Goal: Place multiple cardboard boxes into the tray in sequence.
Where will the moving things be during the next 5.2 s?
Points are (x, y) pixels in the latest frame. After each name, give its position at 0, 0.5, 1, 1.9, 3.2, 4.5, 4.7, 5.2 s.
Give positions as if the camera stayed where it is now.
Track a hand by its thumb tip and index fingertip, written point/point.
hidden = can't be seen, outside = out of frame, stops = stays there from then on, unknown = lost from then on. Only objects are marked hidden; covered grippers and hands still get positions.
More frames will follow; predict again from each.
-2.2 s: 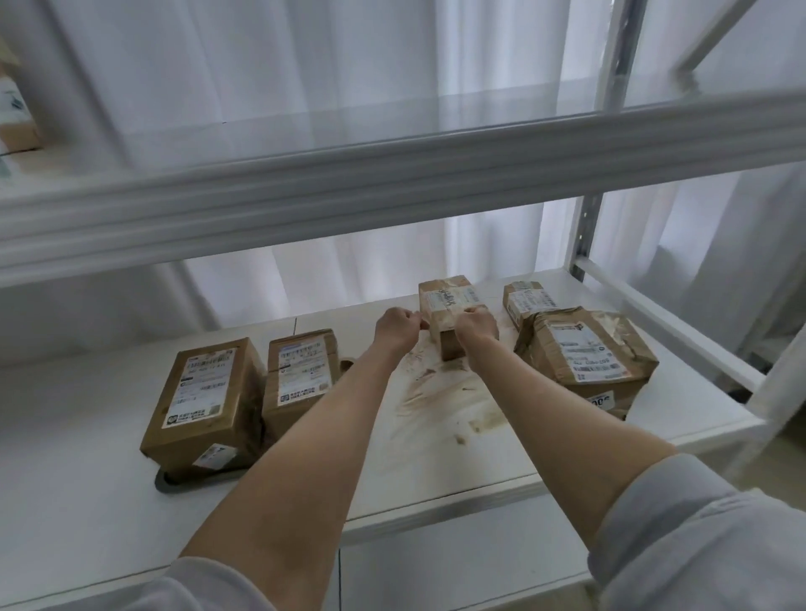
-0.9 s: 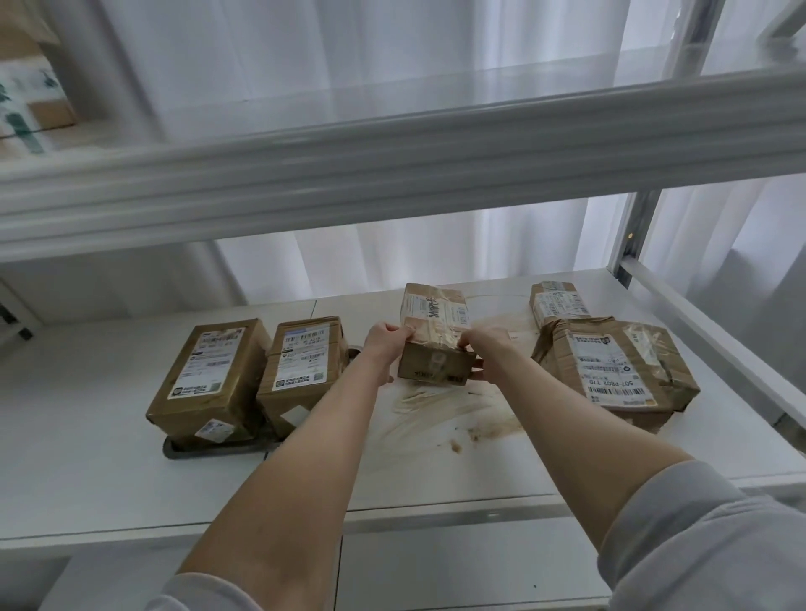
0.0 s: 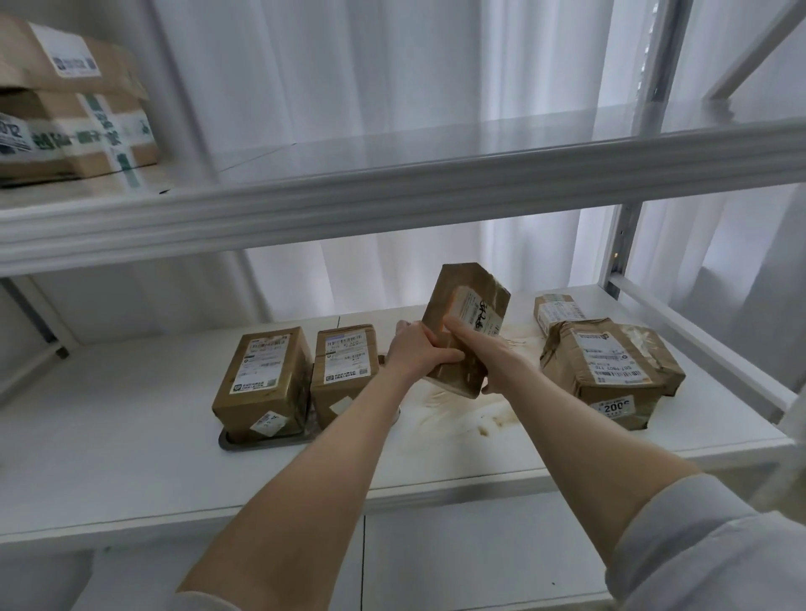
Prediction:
cardboard box with orange-edged label: (465, 324) (468, 327) (467, 326) (461, 330) (451, 344) (445, 343) (443, 344) (448, 337)
left hand: (466, 355)/(441, 349) (423, 323)/(424, 328) (473, 317)/(437, 311) (436, 329)/(429, 314) (468, 332)/(432, 308) (429, 290)/(429, 330) (423, 293)/(425, 332) (427, 307)/(431, 324)
right hand: (440, 318)/(462, 337) (461, 335)/(471, 338) (450, 337)/(501, 310) (487, 313)/(490, 316) (452, 348)/(457, 319) (454, 324)/(443, 354) (457, 317)/(441, 345) (455, 345)/(472, 321)

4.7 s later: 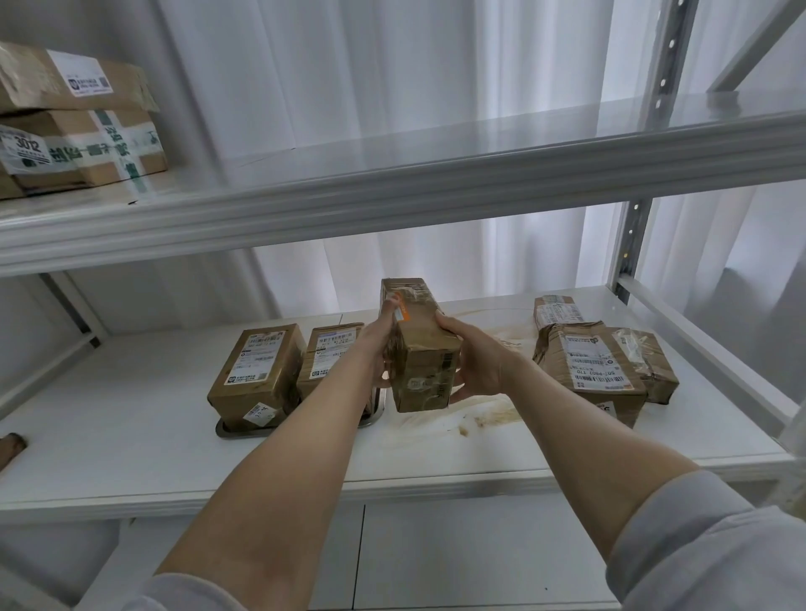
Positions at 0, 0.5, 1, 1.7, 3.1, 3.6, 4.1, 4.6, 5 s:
cardboard box with orange-edged label: (418, 344) (426, 337) (424, 329) (424, 327) (426, 327) (408, 312) (313, 307) (242, 320) (239, 340)
left hand: (399, 294)/(406, 332) (405, 307)/(411, 324) (442, 327)/(413, 324) (401, 332)/(400, 332) (455, 344)/(405, 311) (404, 312)/(402, 321) (280, 300)/(310, 305) (215, 325)/(223, 322) (209, 342)/(211, 326)
right hand: (426, 318)/(418, 345) (429, 346)/(454, 322) (414, 354)/(456, 306) (452, 319)/(447, 330) (450, 324)/(453, 320) (437, 313)/(425, 335) (338, 312)/(321, 333) (250, 324)/(263, 324) (242, 341)/(258, 331)

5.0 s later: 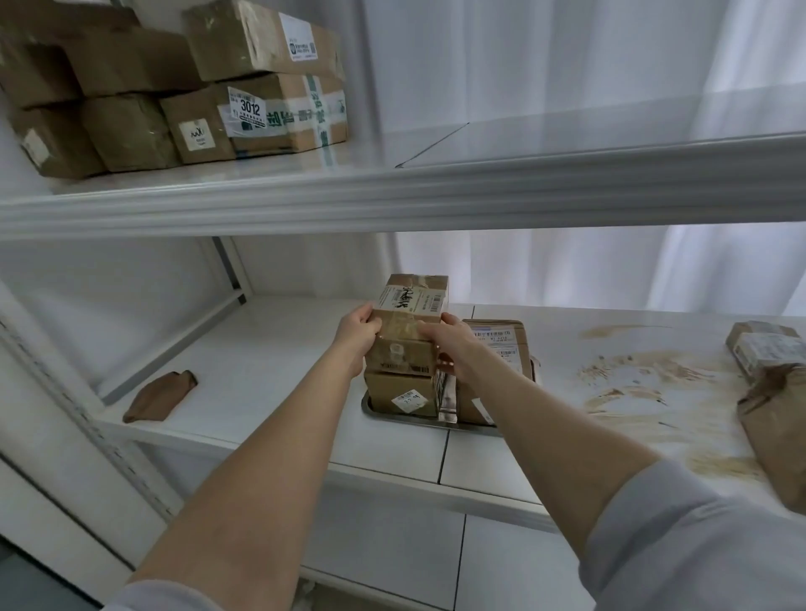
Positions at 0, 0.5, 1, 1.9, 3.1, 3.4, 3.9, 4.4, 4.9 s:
crumpled cardboard box with 200 sticker: (778, 431) (778, 431) (778, 431) (694, 384) (597, 331) (593, 339) (599, 332) (610, 332) (612, 337)
left hand: (379, 320)/(377, 304) (437, 277)/(437, 276) (688, 345)/(684, 339) (768, 406)/(740, 385) (661, 361)/(569, 301) (635, 378)/(569, 305) (650, 348)/(611, 323) (661, 344)/(647, 348) (633, 347)/(613, 325)
right hand: (414, 325)/(424, 316) (496, 305)/(502, 307) (780, 352)/(777, 332) outside (644, 355)/(671, 335) (679, 375)/(686, 361) (691, 340)/(700, 344) (723, 328)/(699, 357) (699, 350)/(689, 353)

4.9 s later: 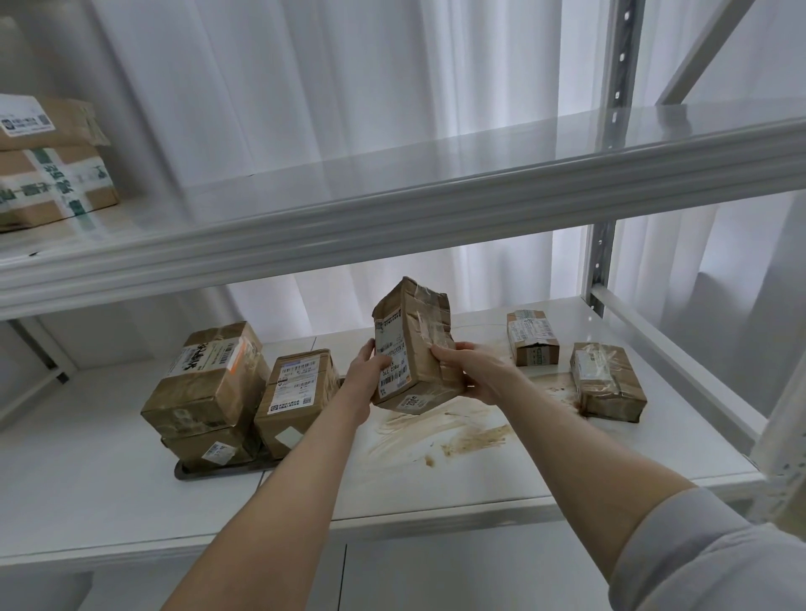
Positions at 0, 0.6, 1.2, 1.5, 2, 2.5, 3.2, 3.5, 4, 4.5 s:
crumpled cardboard box with 200 sticker: (416, 345) (417, 344) (410, 345) (413, 350) (412, 352) (412, 351) (398, 339) (395, 342) (395, 335) (385, 335)
left hand: (389, 358)/(382, 341) (423, 359)/(397, 340) (398, 352)/(402, 349) (389, 350)/(403, 355) (402, 350)/(391, 345) (406, 367)/(374, 345) (395, 356)/(379, 354) (381, 352)/(381, 356) (359, 333)/(375, 351) (355, 327)/(379, 339)
right hand: (424, 351)/(434, 353) (422, 357)/(440, 352) (442, 326)/(440, 346) (433, 329)/(433, 362) (432, 365)/(446, 347) (434, 359)/(446, 337) (403, 356)/(431, 344) (427, 329)/(423, 354) (421, 334)/(414, 353) (421, 353)/(409, 361)

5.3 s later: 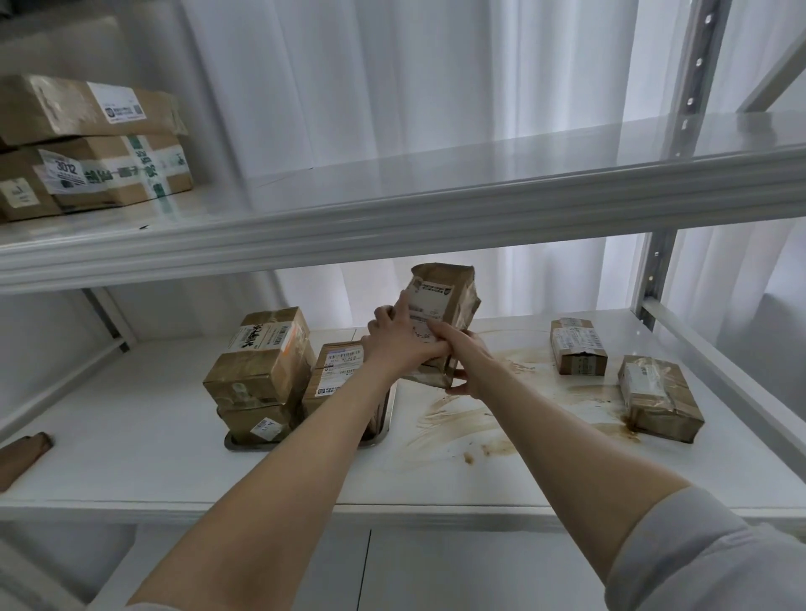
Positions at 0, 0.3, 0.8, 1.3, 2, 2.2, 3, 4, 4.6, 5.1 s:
crumpled cardboard box with 200 sticker: (438, 321) (397, 320) (333, 333) (332, 343) stops
small taped cardboard box: (660, 397) (660, 397) (660, 397) (660, 397) (660, 397) (660, 397) (660, 397) (660, 397) (636, 400) (564, 386)
left hand: (447, 342)/(404, 291) (384, 307)/(360, 311) (316, 319)/(304, 315) (301, 325)/(299, 315) (278, 341)/(281, 316) (275, 345)/(285, 345) (314, 309)/(316, 302) (577, 346)/(578, 362) (621, 392)/(625, 391) (554, 389)/(558, 380)
right hand: (426, 324)/(437, 338) (407, 322)/(404, 337) (349, 323)/(339, 336) (344, 322)/(340, 335) (334, 330)/(344, 349) (334, 332)/(343, 349) (365, 315)/(373, 338) (625, 357)/(636, 344) (650, 390)/(657, 396) (583, 389)/(590, 386)

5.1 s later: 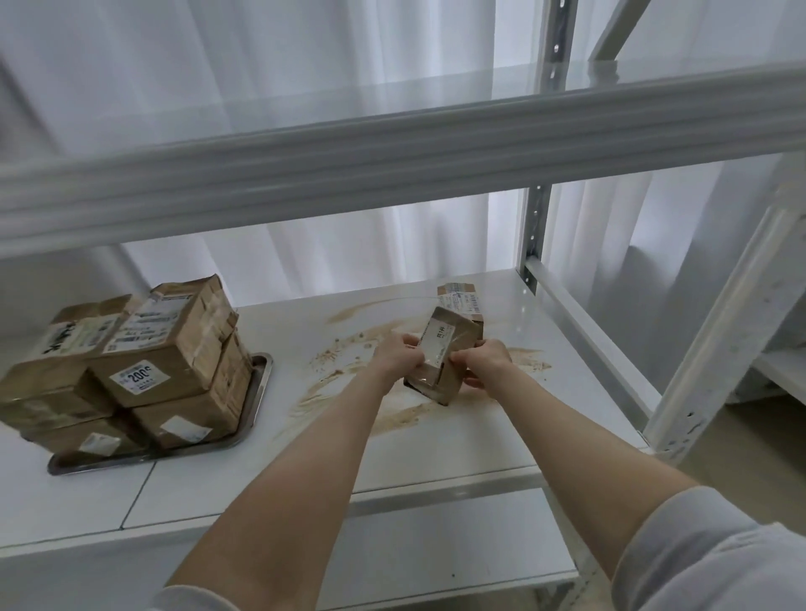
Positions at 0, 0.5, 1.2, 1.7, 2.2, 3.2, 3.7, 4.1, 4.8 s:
small taped cardboard box: (443, 354) (395, 345) (353, 332) (346, 335) (352, 340) (332, 331) (326, 334) (320, 338) (301, 339)
left hand: (419, 363)/(427, 353) (368, 361)/(376, 338) (304, 330)/(296, 312) (317, 329)/(293, 298) (310, 323)/(298, 305) (343, 351)/(292, 316) (323, 341)/(313, 345) (312, 325)/(312, 348) (283, 315)/(302, 338)
right hand: (451, 359)/(459, 354) (381, 338)/(390, 348) (317, 350)/(365, 314) (315, 358)/(357, 306) (316, 354)/(366, 314) (356, 322)/(346, 334) (359, 312)/(346, 313) (339, 311)/(344, 330) (296, 356)/(312, 362)

